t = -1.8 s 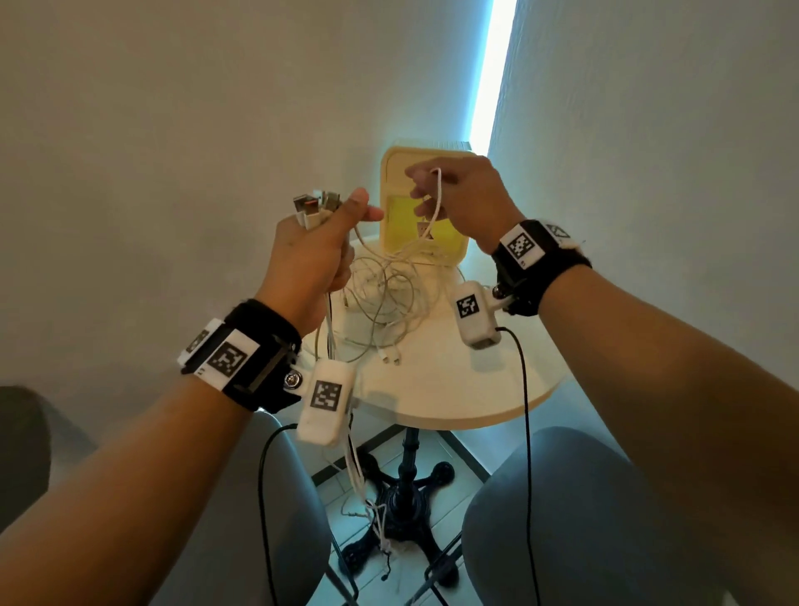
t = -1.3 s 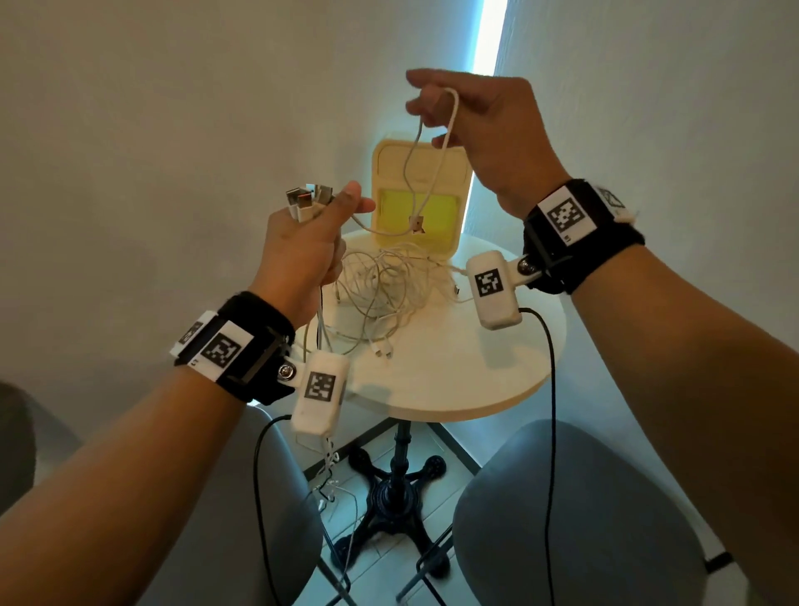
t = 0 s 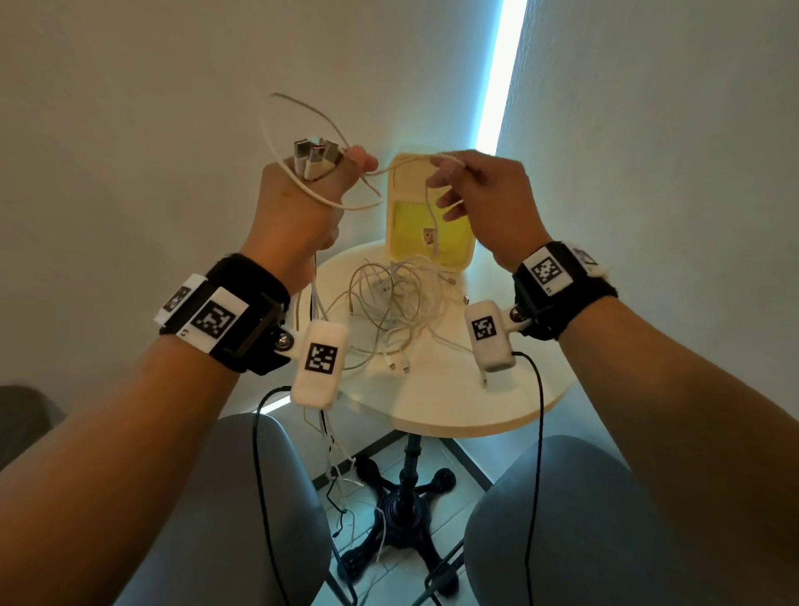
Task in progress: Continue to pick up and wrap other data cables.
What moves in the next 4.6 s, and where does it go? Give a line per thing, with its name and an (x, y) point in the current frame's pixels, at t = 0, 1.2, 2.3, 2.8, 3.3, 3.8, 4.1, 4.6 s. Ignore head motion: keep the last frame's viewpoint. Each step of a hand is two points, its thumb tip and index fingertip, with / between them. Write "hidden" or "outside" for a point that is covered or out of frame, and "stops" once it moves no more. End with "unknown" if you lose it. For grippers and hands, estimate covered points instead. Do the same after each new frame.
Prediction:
bundle of white and black USB cables: (315, 287) (259, 313) (310, 287) (351, 284) (336, 291) (377, 366) (371, 368) (365, 374)
white data cable: (381, 172) (404, 351) (369, 360) hidden hidden hidden hidden hidden
left hand: (357, 150)/(370, 169) (296, 212)/(315, 246) (337, 162)/(309, 211) (366, 168)/(319, 203) (360, 189)/(309, 206) (404, 277)/(404, 290) (399, 295)/(400, 297) (411, 279)/(375, 291)
right hand: (446, 168)/(434, 175) (425, 407)/(424, 412) (401, 353)/(426, 349) (347, 294)/(336, 293) (330, 316)/(344, 361) (357, 213)/(340, 235) (359, 227)/(341, 229) (460, 277)/(475, 293)

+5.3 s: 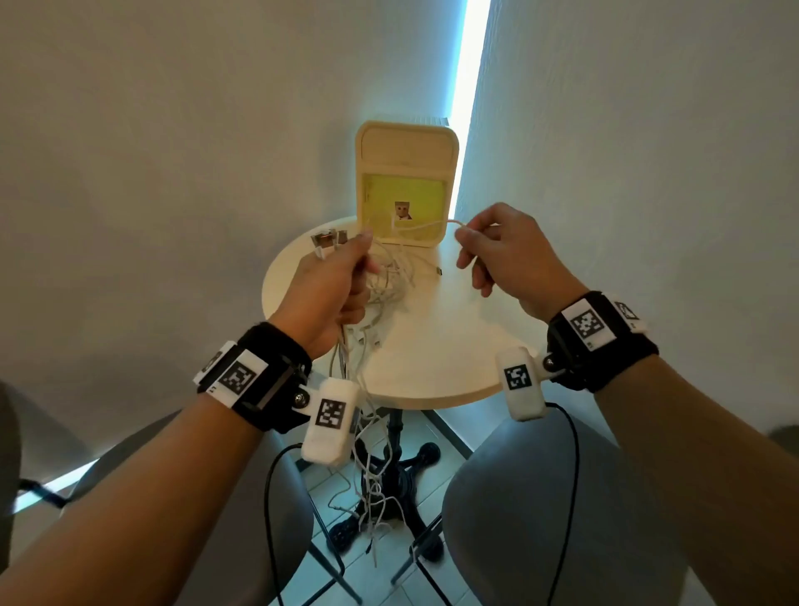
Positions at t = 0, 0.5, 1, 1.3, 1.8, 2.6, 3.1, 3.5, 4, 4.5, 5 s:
bundle of white and black USB cables: (342, 347) (334, 268) (353, 286) (333, 259) (335, 251) (345, 246) (351, 253) (356, 253) (335, 325) (339, 245) (342, 244)
white data cable: (443, 224) (416, 312) (392, 227) (408, 260) (399, 228) (432, 272) (392, 217) (402, 213) (439, 292) (390, 211) (392, 202)
tangle of white cables: (387, 285) (387, 285) (387, 285) (387, 285) (387, 285) (382, 241) (384, 259) (387, 269) (391, 253) (378, 245) (374, 254)
left hand: (369, 233)/(369, 270) (356, 181)/(366, 202) (384, 185)/(400, 201) (348, 180)/(361, 191) (366, 147)/(383, 163) (367, 165)/(383, 180) (381, 180)/(397, 193) (391, 186)/(396, 198) (376, 204)/(388, 215) (362, 167)/(375, 183) (370, 160)/(383, 180)
right hand: (460, 232)/(469, 238) (440, 345)/(445, 332) (398, 238)/(394, 255) (450, 290)/(450, 311) (455, 201)/(434, 199) (466, 301)/(463, 313) (409, 209)/(414, 222) (409, 219)/(411, 238) (459, 299)/(466, 314) (470, 210)/(450, 193) (390, 231)/(408, 244)

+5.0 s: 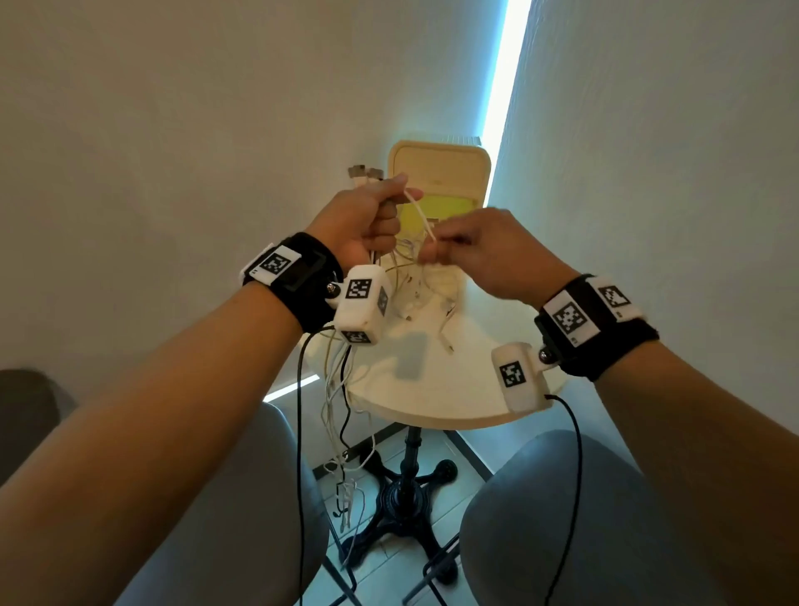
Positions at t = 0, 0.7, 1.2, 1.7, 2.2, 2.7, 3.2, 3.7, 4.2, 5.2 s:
bundle of white and black USB cables: (373, 260) (379, 299) (354, 331) (344, 353) (325, 337) (311, 321) (292, 299) (293, 306) (288, 284) (322, 296)
white data cable: (424, 221) (430, 236) (398, 225) (376, 279) (435, 317) (449, 293) (427, 185) (409, 192) (373, 316) hidden
tangle of white cables: (412, 277) (370, 292) stops
left hand: (404, 179)/(417, 199) (431, 202)/(445, 223) (365, 204)/(394, 237) (395, 226)/(374, 255) (350, 227)/(311, 249) (327, 187)/(281, 232) (306, 187)/(257, 208) (316, 199)/(270, 219) (300, 168)/(256, 195) (352, 202)/(309, 221)
right hand: (422, 249)/(439, 263) (447, 180)/(443, 225) (409, 251)/(407, 263) (380, 285)/(385, 296) (479, 292)/(455, 272) (439, 282)/(431, 297) (401, 160)/(422, 205) (412, 189)/(427, 231) (376, 318)/(379, 342) (319, 290)/(326, 339)

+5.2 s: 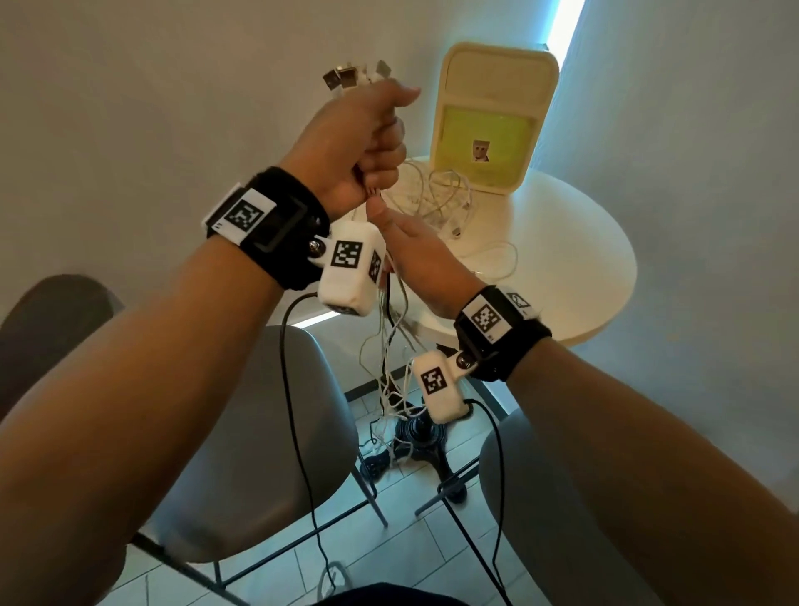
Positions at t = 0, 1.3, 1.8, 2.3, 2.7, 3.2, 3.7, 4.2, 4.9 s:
bundle of white and black USB cables: (375, 206) (370, 275) (405, 249) (418, 248) (412, 245) (390, 205) (370, 165) (367, 211) (408, 166)
white data cable: (499, 269) (465, 260) (502, 155) (468, 146) (457, 148) (439, 150) (442, 153) (499, 60) (494, 103)
left hand: (413, 99)/(367, 118) (411, 173)/(379, 184) (460, 115)/(417, 154) (486, 178)/(487, 161) (458, 144)/(488, 139) (433, 66)/(382, 79) outside/(312, 13) (421, 85)/(390, 104) (462, 51)/(465, 60)
right hand: (371, 200)/(375, 254) (471, 276)/(475, 261) (491, 156)/(500, 155) (461, 139)/(467, 130) (423, 95)/(401, 71) (435, 226)/(410, 212) (447, 189)/(449, 197) (504, 60)/(506, 62) (489, 190)/(485, 184)

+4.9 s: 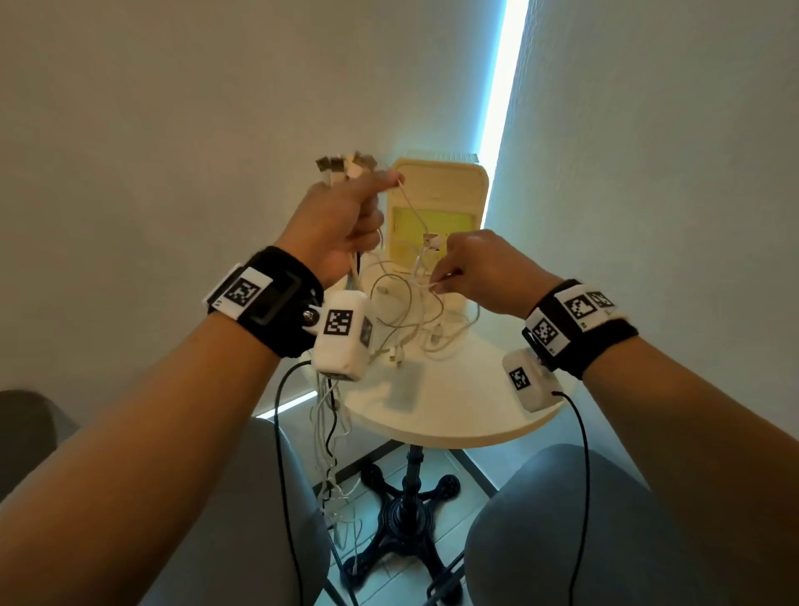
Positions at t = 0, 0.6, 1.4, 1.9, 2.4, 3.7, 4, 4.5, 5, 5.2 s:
bundle of white and black USB cables: (355, 275) (320, 262) (301, 321) (306, 348) (317, 357) (289, 297) (308, 310) (277, 349) (208, 345) (220, 321)
white data cable: (422, 225) (393, 198) (402, 200) (433, 113) (399, 261) (408, 189) (438, 245) (432, 242) (389, 344) (376, 338)
tangle of white cables: (409, 306) (409, 306) (409, 306) (409, 306) (409, 306) (411, 301) (371, 324) stops
left hand: (393, 181)/(397, 186) (342, 142)/(347, 142) (329, 207)/(336, 222) (338, 243)/(332, 283) (371, 256)/(375, 241) (319, 168)/(340, 190) (342, 194)/(358, 212) (331, 256)/(345, 279) (230, 240)/(231, 276) (228, 196)/(236, 251)
right hand: (436, 285)/(432, 279) (480, 248)/(473, 249) (421, 192)/(426, 213) (466, 133)/(457, 158) (437, 167)/(423, 180) (457, 263)/(451, 257) (408, 277)/(394, 253) (400, 250)/(392, 229) (385, 387)/(385, 385) (371, 395)/(358, 358)

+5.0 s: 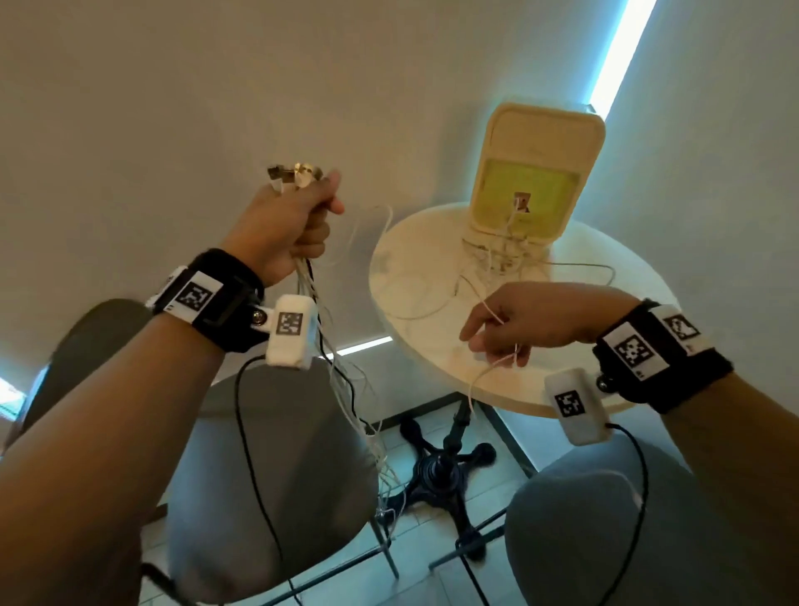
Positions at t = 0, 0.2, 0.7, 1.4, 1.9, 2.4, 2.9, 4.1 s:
bundle of white and black USB cables: (306, 277) (320, 255) (367, 255) (412, 228) (444, 227) (435, 229) (444, 221) (486, 276)
white data cable: (481, 300) (472, 291) (400, 231) (427, 248) hidden hidden hidden hidden
left hand: (335, 174)/(333, 211) (341, 126)/(343, 185) (397, 132)/(367, 173) (445, 67)/(400, 127) (501, 85)/(451, 133) (454, 17)/(412, 59) (487, 67)/(446, 102) (487, 270)/(470, 288)
right hand: (469, 343)/(467, 342) (463, 347)/(444, 311) (419, 239)/(426, 219) (416, 256)/(414, 231) (436, 238)/(416, 258) (461, 330)/(443, 334) (453, 276)/(454, 211) (497, 230)/(494, 278)

